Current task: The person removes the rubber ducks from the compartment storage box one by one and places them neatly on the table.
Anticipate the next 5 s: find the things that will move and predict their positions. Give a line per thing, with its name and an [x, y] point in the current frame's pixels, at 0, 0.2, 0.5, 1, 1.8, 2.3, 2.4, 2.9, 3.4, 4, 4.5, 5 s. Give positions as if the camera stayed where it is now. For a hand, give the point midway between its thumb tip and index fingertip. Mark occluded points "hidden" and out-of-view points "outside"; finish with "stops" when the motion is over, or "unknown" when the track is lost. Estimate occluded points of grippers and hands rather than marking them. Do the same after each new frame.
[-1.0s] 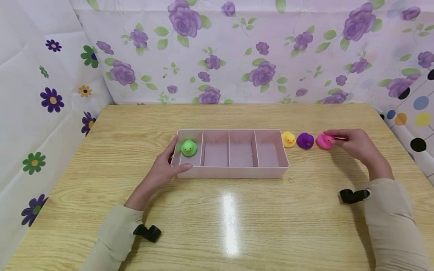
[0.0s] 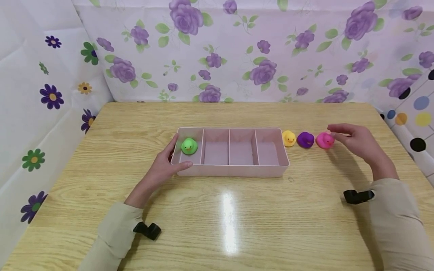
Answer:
right hand: [323, 131] [320, 129] [313, 128] [296, 128] [265, 120] [249, 124] [246, 125] [232, 128] [217, 128] [198, 132] [187, 137] [182, 145]

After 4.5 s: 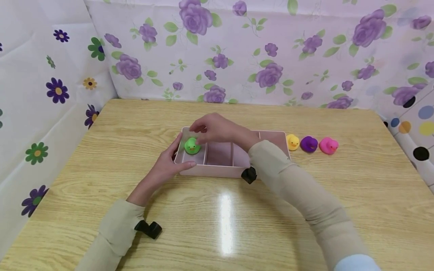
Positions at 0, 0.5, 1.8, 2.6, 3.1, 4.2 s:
green rubber duck: [192, 145] [192, 146] [190, 146] [191, 146] [192, 146] [210, 141]
right hand: [192, 137] [186, 144] [186, 146] [184, 146] [187, 146] [207, 139]

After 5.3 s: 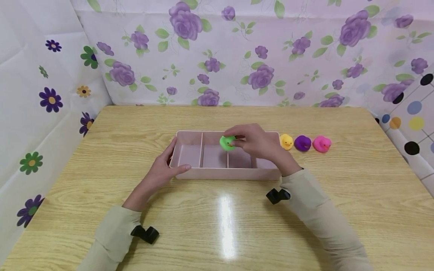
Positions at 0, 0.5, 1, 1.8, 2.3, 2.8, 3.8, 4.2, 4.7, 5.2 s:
green rubber duck: [228, 142] [239, 142] [247, 142] [268, 140] [281, 139] [293, 136] [320, 134] [330, 133] [341, 136] hidden
right hand: [225, 141] [236, 141] [244, 140] [265, 138] [276, 136] [290, 134] [317, 130] [327, 129] [338, 132] unknown

